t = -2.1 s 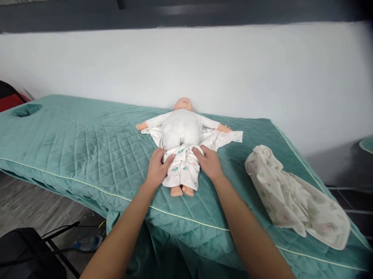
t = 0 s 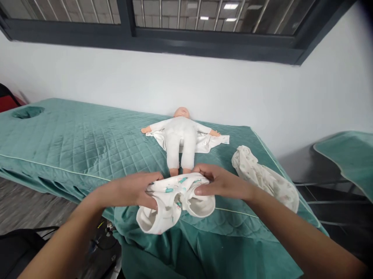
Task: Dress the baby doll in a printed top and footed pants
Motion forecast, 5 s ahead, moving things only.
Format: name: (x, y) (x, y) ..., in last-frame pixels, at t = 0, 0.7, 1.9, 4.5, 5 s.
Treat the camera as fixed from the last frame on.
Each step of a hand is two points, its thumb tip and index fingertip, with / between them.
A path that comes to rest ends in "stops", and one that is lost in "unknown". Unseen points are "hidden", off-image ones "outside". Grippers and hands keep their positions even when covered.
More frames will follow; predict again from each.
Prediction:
baby doll: (181, 133) (181, 135) (123, 123) stops
white pants with teal print: (175, 198) (151, 173) (151, 173) hidden hidden
left hand: (157, 201)/(159, 192) (172, 142)/(169, 139) (107, 121)/(108, 126) unknown
right hand: (194, 190)/(194, 183) (180, 122)/(184, 114) (147, 110)/(152, 115) (194, 175)/(191, 165) (199, 184)/(196, 172)

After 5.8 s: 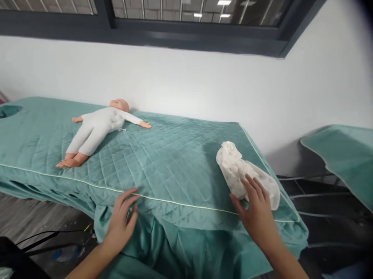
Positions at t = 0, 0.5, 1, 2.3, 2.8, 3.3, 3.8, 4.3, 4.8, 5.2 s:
cream printed wrap top: (234, 167) (221, 156) (178, 151) (178, 150) (176, 152) (182, 152) (178, 149) (175, 130) (187, 140) (172, 163)
cream printed footed pants: (265, 186) (244, 171) (198, 151) (221, 149) (201, 158) (259, 177) (254, 176) stops
left hand: (135, 207)/(140, 197) (185, 144)/(187, 145) (175, 138)/(174, 136) (162, 136)/(169, 136) (164, 137)/(170, 136) (166, 138)/(171, 137) (174, 128)/(172, 128) (155, 89)/(165, 81) (109, 90)/(119, 78) (149, 137)/(150, 129)
right hand: (234, 194)/(240, 179) (219, 161)/(223, 161) (178, 141)/(181, 133) (231, 134)/(222, 138) (197, 155)/(201, 157) (244, 157)/(254, 160) (217, 143)/(224, 135) (204, 99)/(197, 98) (247, 112)/(229, 109) (201, 143)/(196, 134)

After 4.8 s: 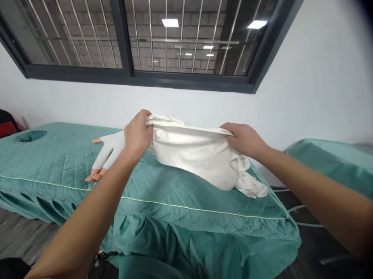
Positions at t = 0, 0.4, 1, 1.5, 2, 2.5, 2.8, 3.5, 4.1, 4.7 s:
cream printed wrap top: (195, 153) (181, 174) (182, 178) (182, 174) (184, 160) (184, 161) (183, 160) stops
left hand: (145, 124)/(151, 117) (161, 154)/(161, 147) (172, 164)/(167, 156) (172, 161)/(168, 151) (177, 150)/(173, 141) (177, 149)/(173, 141) (176, 148)/(172, 140) (176, 148)/(171, 140) (175, 147)/(169, 140) (176, 146)/(172, 138)
right hand: (231, 135)/(220, 133) (202, 157)/(198, 150) (184, 166)/(190, 161) (188, 161)/(194, 152) (189, 151)/(196, 143) (188, 151)/(194, 144) (188, 151)/(194, 143) (189, 150)/(193, 143) (188, 150)/(193, 145) (190, 148)/(195, 142)

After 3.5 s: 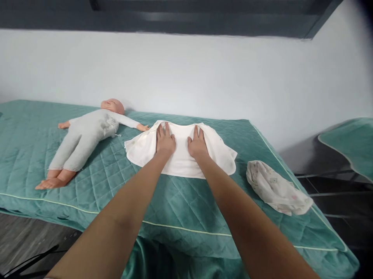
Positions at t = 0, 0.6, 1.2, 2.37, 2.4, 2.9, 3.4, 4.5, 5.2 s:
left hand: (172, 135)/(165, 123) (171, 133)/(164, 123) (173, 132)/(167, 120) (174, 138)/(166, 132) (174, 138)/(166, 132) (173, 155)/(171, 147) (162, 163)/(160, 169) (126, 141)/(123, 143) (126, 134)/(126, 139)
right hand: (190, 137)/(197, 126) (190, 136)/(196, 129) (191, 135)/(199, 125) (189, 136)/(196, 130) (189, 136)/(196, 131) (186, 150)/(190, 142) (200, 168)/(201, 173) (197, 168)/(196, 169) (159, 131)/(158, 131)

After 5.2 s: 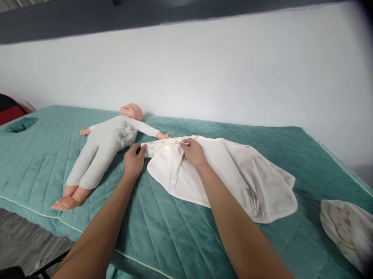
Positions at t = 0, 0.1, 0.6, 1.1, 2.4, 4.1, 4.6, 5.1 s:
cream printed wrap top: (216, 172) (215, 173) (218, 175) (218, 175) (225, 178) (215, 173) stops
left hand: (145, 146)/(144, 151) (143, 145)/(142, 149) (141, 146)/(139, 148) (145, 149)/(146, 146) (185, 183)/(185, 181) (162, 169)/(164, 159) (162, 168)/(162, 160) (160, 168)/(161, 160)
right hand: (181, 143)/(180, 143) (183, 142)/(182, 143) (194, 144)/(194, 143) (195, 147)/(194, 140) (188, 138)/(192, 137) (263, 160)/(273, 166) (281, 153)/(280, 152) (220, 167)/(222, 154)

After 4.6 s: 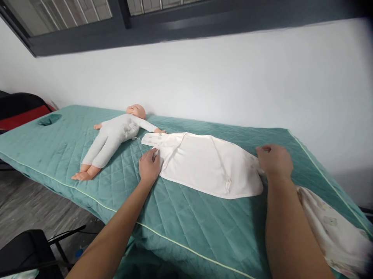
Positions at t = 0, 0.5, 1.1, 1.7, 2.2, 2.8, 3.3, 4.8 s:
left hand: (157, 155)/(158, 149) (155, 155)/(157, 149) (155, 155)/(158, 150) (155, 156)/(160, 152) (156, 147)/(154, 144) (147, 147)/(145, 141) (172, 158)/(168, 147) (168, 130)/(169, 127)
right hand: (258, 148)/(260, 147) (205, 157)/(210, 147) (176, 136)/(172, 134) (177, 130)/(177, 130) (175, 133)/(175, 133) (176, 136)/(175, 136) (175, 139)/(180, 136) (175, 134)/(180, 137)

